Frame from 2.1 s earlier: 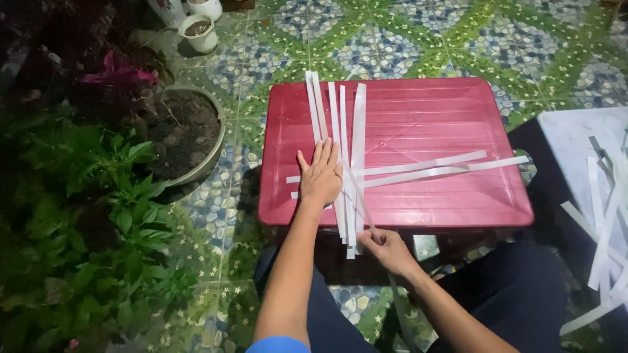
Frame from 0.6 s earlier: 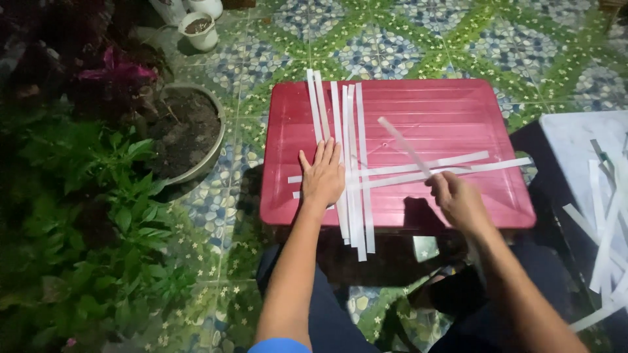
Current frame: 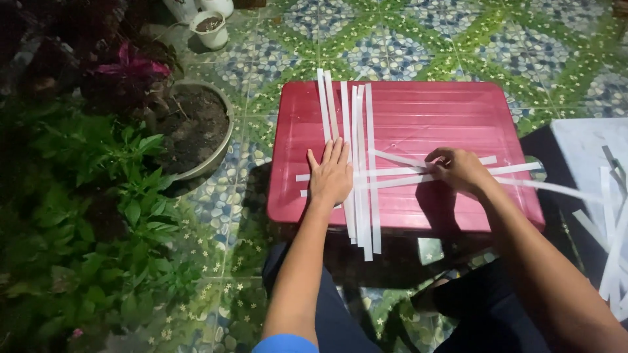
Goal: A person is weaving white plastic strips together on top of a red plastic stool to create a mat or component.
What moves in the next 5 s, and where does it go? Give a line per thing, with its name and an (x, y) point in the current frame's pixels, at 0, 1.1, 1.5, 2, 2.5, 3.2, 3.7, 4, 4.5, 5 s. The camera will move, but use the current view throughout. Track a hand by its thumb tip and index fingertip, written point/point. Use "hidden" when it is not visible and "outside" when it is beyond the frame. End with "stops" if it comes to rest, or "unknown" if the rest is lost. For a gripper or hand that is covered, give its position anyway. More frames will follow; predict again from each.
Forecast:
white plastic strip: (481, 176) (508, 221) (515, 223) (514, 223) (543, 230) (500, 247) (453, 249) (453, 240) (416, 212) (412, 220)
right hand: (433, 168)/(425, 160) (516, 225)/(506, 223) (525, 227)/(513, 223) (518, 223)/(511, 219) (549, 232)/(541, 226) (499, 244)/(495, 240) (450, 247)/(449, 241) (452, 236)/(450, 227) (415, 205)/(415, 198) (414, 239)/(424, 217)

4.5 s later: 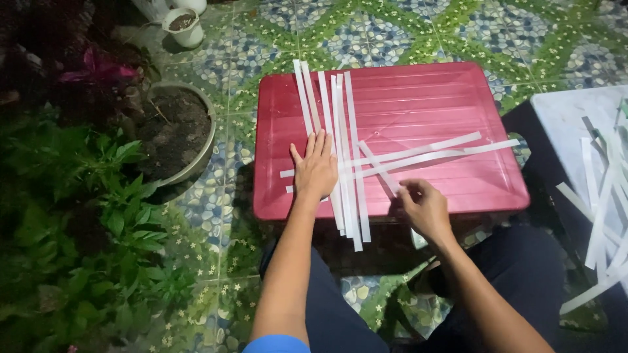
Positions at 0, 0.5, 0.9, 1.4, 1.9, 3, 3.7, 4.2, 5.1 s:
white plastic strip: (402, 198) (399, 207) (392, 199) (376, 166) (382, 152) (364, 145) stops
right hand: (401, 191)/(401, 184) (403, 226)/(411, 203) (412, 255)/(409, 268) (379, 226)/(387, 194) (381, 200)/(386, 180) (370, 197)/(369, 179) (348, 177)/(344, 159) (347, 173)/(343, 161) (349, 178)/(342, 167)

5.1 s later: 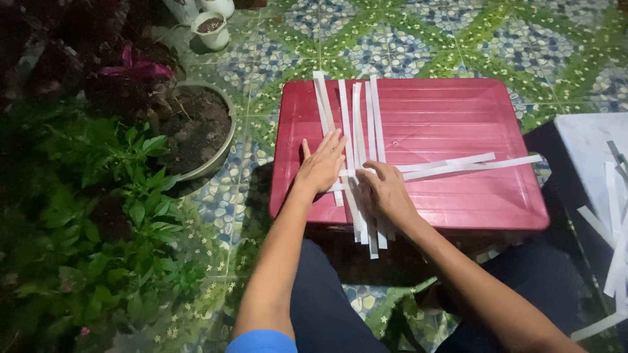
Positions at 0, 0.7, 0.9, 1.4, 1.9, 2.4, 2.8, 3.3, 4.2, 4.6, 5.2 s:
left hand: (342, 157)/(346, 138) (342, 156)/(346, 135) (344, 156)/(348, 137) (352, 157)/(356, 139) (354, 158)/(355, 140) (353, 159)/(355, 141) (351, 158)/(354, 141) (346, 157)/(353, 141) (402, 220)/(392, 184) (397, 224)/(381, 202) (373, 230)/(370, 223)
right hand: (366, 185)/(359, 173) (357, 206)/(342, 194) (355, 208)/(343, 196) (370, 199)/(369, 182) (369, 202)/(368, 184) (366, 203)/(366, 186) (386, 198)/(378, 176) (381, 184)/(378, 181) (384, 187)/(384, 179) (380, 183)/(377, 176) (351, 190)/(343, 167)

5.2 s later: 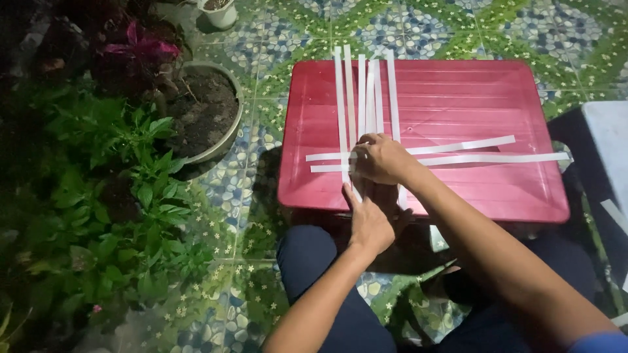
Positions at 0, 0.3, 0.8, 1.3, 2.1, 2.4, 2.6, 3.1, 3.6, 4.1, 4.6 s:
white plastic strip: (395, 130) (393, 130) (394, 128) (392, 120) (398, 127) (398, 125) (399, 125) (394, 127) (389, 125) (389, 128) (389, 119)
left hand: (387, 217)/(384, 209) (383, 222)/(378, 215) (384, 225)/(380, 217) (408, 213)/(395, 197) (411, 207)/(400, 178) (411, 207)/(400, 177) (412, 207)/(400, 178) (410, 209)/(399, 177) (401, 209)/(396, 175) (420, 209)/(399, 177) (388, 199)/(366, 170)
right hand: (363, 175)/(356, 151) (363, 167)/(357, 152) (364, 167)/(358, 153) (383, 167)/(378, 145) (407, 163)/(403, 153) (406, 165)/(404, 159) (407, 163)/(406, 159) (401, 170)/(399, 152) (395, 171)/(393, 154) (394, 171)/(394, 153) (363, 165)/(354, 146)

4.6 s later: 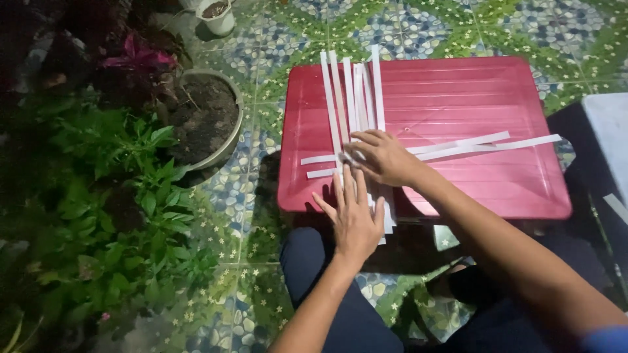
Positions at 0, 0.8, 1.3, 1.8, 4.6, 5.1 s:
left hand: (382, 200)/(359, 172) (353, 186)/(330, 171) (331, 161)/(321, 139) (336, 166)/(336, 146) stops
right hand: (358, 167)/(348, 149) (341, 170)/(332, 153) (340, 170)/(333, 153) (360, 152)/(359, 126) unknown

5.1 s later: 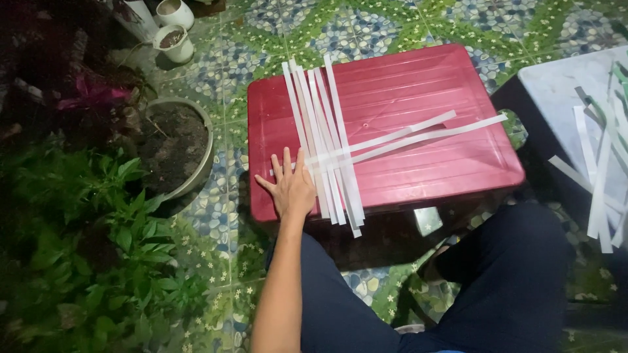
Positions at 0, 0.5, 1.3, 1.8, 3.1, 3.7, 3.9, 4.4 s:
white plastic strip: hidden hidden (472, 135) (463, 109) (443, 118) (435, 122) (435, 120) (434, 114)
left hand: (303, 172)/(301, 151) (301, 171)/(296, 147) (331, 160)/(328, 141) (334, 160)/(336, 141) (332, 162)/(340, 145) (330, 160)/(334, 140) stops

